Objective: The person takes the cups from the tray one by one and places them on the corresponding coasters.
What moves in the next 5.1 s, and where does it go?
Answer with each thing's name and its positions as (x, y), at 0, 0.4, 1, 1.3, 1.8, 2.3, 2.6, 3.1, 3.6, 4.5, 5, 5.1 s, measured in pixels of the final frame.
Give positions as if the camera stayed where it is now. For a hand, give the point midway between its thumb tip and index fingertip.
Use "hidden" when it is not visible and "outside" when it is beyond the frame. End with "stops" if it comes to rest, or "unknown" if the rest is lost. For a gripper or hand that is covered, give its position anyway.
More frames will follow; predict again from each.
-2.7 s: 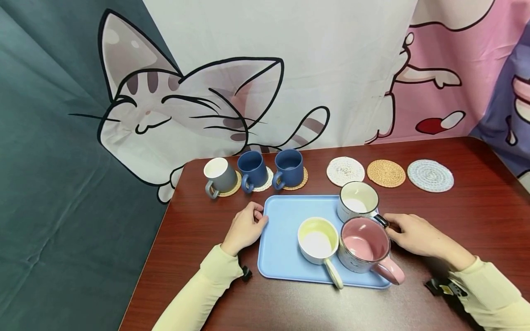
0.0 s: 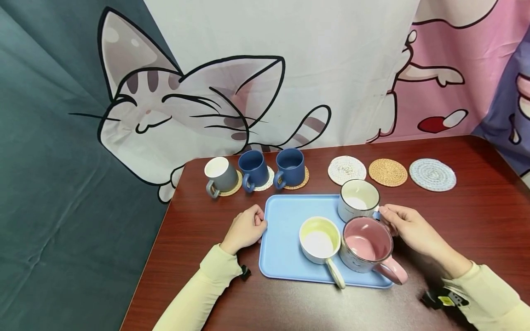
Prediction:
white mug with black handle: (359, 200) (359, 193) (360, 173) (355, 166) (350, 162) stops
right hand: (384, 220) (387, 210) (383, 187) (377, 179) (370, 172) (369, 172) (368, 171) (374, 172) (384, 191) (402, 266) (402, 275) (400, 273)

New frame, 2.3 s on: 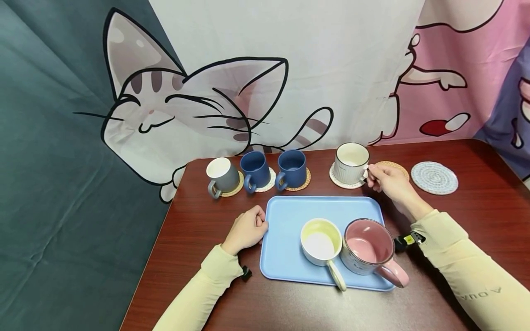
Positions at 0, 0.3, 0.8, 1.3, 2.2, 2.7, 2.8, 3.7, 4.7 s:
large pink mug: (368, 246) (368, 246) (368, 246) (368, 246) (368, 246) (368, 246) (368, 246) (367, 244) (378, 220)
right hand: (371, 174) (370, 173) (376, 175) (386, 193) (404, 268) (404, 277) (401, 276) (400, 279) (418, 253)

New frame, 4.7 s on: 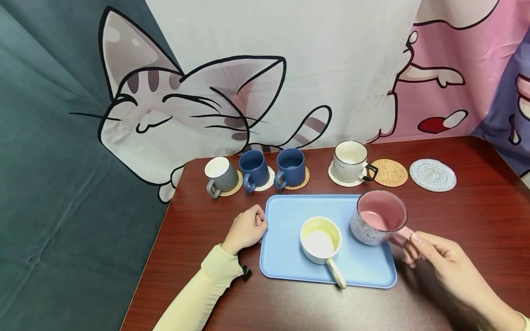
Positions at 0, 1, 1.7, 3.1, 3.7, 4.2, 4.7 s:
large pink mug: (378, 218) (405, 171) (397, 158) stops
right hand: (417, 251) (433, 194) (418, 172) (417, 173) (427, 185) (389, 221) (348, 264)

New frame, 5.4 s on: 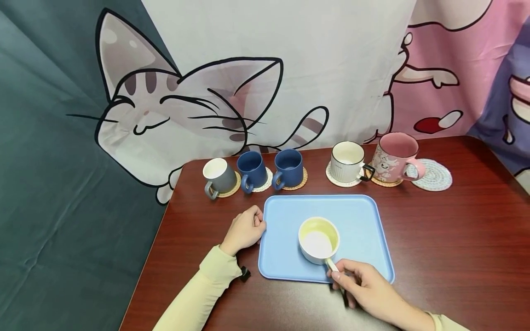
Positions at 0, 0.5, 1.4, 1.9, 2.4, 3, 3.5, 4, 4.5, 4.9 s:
pale yellow cup: (319, 241) (320, 241) (330, 235) (362, 219) (407, 207) (441, 196) (451, 173) (440, 164) stops
right hand: (332, 281) (339, 280) (354, 271) (388, 257) (432, 244) (461, 230) (470, 205) (454, 189) stops

